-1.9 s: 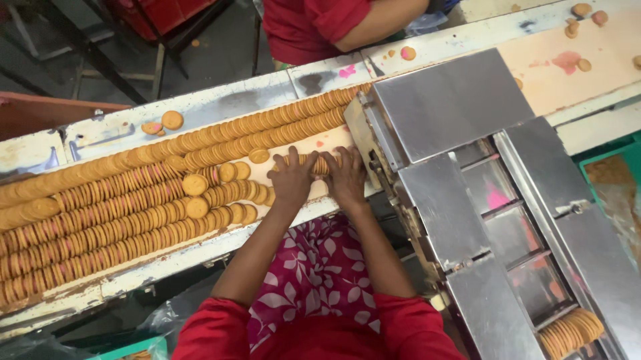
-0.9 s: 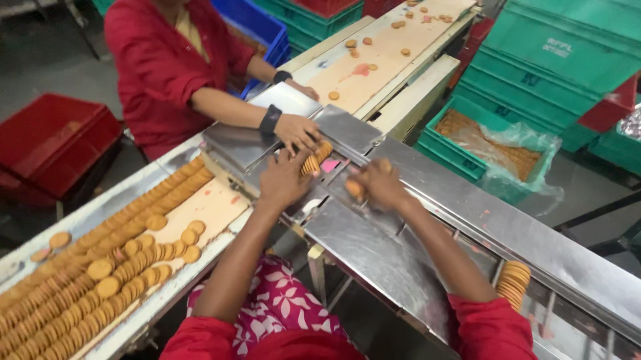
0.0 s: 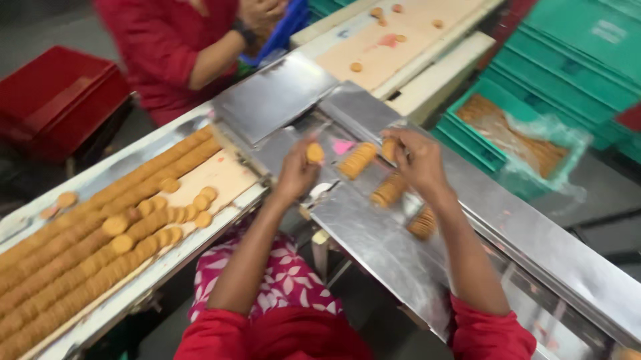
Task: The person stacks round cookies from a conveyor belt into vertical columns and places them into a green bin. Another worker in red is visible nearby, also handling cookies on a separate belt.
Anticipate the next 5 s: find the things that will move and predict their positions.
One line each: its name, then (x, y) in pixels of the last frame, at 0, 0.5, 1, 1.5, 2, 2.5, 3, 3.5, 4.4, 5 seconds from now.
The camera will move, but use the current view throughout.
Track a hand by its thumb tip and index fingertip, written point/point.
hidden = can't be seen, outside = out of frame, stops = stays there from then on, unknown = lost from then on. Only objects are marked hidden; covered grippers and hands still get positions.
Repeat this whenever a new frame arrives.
round cookie: (314, 153) (206, 208) hidden hidden hidden hidden hidden hidden hidden hidden
round cookie: (389, 149) (208, 202) hidden hidden hidden hidden hidden hidden hidden hidden
short stack of round cookies: hidden hidden hidden hidden (39, 247) (74, 208) (63, 204) (71, 198) (48, 262) (33, 306)
short stack of round cookies: hidden hidden hidden (162, 214) (163, 219) (169, 201) (173, 199) (178, 196) (175, 194) (163, 185)
left hand: (318, 159)/(315, 133) (217, 217)/(185, 196) (213, 218)/(196, 202) (151, 239)/(138, 222) (120, 251)/(117, 241) (180, 221)/(165, 204) (166, 222)/(149, 208) (183, 212)/(169, 197) (118, 282)/(108, 264) (122, 302)/(114, 285)
right hand: (399, 148)/(388, 132) (216, 201)/(209, 190) (228, 201)/(225, 182) (199, 214)/(179, 197) (188, 224)/(178, 204) (186, 212)/(183, 192) (188, 206)/(195, 189) (194, 203)/(201, 187) (199, 202)/(200, 186) (194, 192)/(201, 169)

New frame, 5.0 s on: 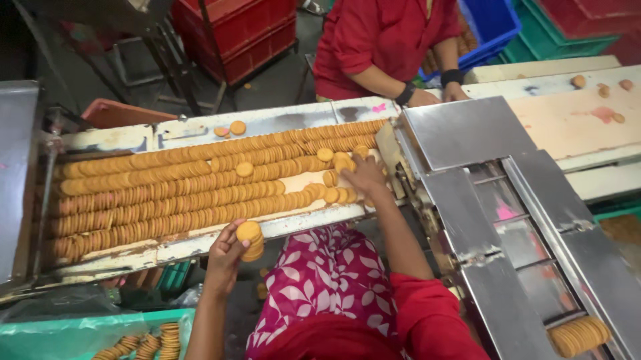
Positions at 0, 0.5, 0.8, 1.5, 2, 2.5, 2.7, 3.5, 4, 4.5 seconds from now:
short stack of round cookies: (249, 240) (396, 270) outside outside outside outside outside hidden hidden hidden
short stack of round cookies: (344, 163) (540, 204) (576, 237) outside outside outside outside hidden hidden hidden
left hand: (248, 240)/(244, 219) (344, 253)/(347, 229) (442, 249)/(448, 220) (547, 255)/(543, 217) (346, 293)/(345, 262) (293, 287)/(296, 266) (294, 287)/(297, 267) (340, 188)/(343, 167) (348, 190)/(348, 173) (348, 192)/(348, 165)
right hand: (339, 171)/(351, 152) (504, 205)/(521, 182) (548, 234)/(537, 209) (553, 245)/(553, 210) (564, 272)/(565, 252) (534, 271)/(547, 276) (536, 279)/(548, 285) (359, 196)/(354, 189) (353, 185)/(354, 169) (350, 183)/(351, 175)

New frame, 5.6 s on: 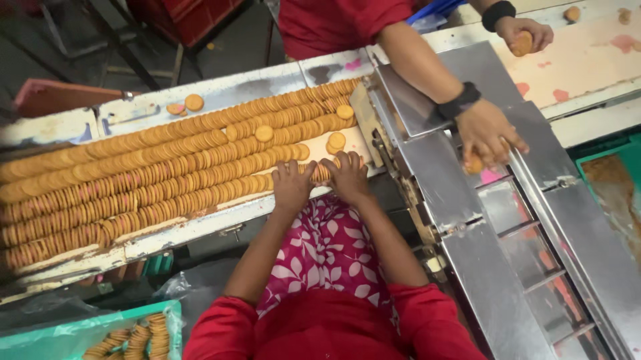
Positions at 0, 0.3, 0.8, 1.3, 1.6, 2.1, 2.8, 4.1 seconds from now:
short stack of round cookies: (292, 177) (343, 164) (550, 229) (590, 316) (590, 316) (590, 316) hidden hidden
short stack of round cookies: (327, 171) (385, 152) outside outside outside hidden hidden hidden
long stack of round cookies: (195, 201) (195, 201) (195, 201) (195, 201) (195, 201) (195, 201) (222, 201) outside
left hand: (316, 184)/(314, 164) (345, 174)/(337, 145) (518, 231)/(528, 201) (550, 257)/(562, 216) (496, 315)/(509, 273) (288, 239)/(276, 217) (203, 225)/(187, 204) outside
right hand: (326, 187)/(324, 164) (363, 160)/(378, 128) (584, 325)/(584, 289) outside (622, 312)/(624, 294) (323, 197)/(315, 190) (260, 210)/(259, 181) outside

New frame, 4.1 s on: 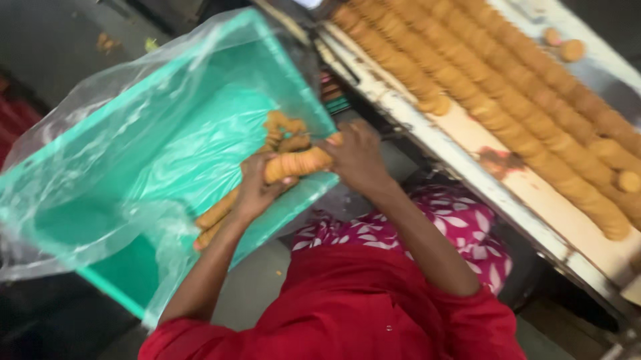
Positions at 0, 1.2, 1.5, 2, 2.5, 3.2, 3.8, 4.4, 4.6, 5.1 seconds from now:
long stack of round cookies: (298, 162) (283, 217) hidden hidden hidden hidden hidden hidden hidden hidden
short stack of round cookies: hidden (529, 161) (529, 161) (534, 213) (556, 205) outside outside outside outside hidden
short stack of round cookies: hidden (609, 221) (609, 221) (575, 239) (580, 234) outside outside outside outside hidden
round cookie: hidden hidden hidden hidden hidden hidden hidden outside outside (612, 300)
left hand: (290, 181)/(276, 153) (302, 192)/(295, 166) (503, 189)/(526, 173) (546, 225)/(577, 202) (553, 234)/(584, 216) outside outside outside outside (632, 312)/outside
right hand: (328, 169)/(319, 142) (569, 263)/(599, 254) (622, 263)/outside (588, 253)/(623, 237) (563, 247)/(588, 223) outside outside outside outside outside

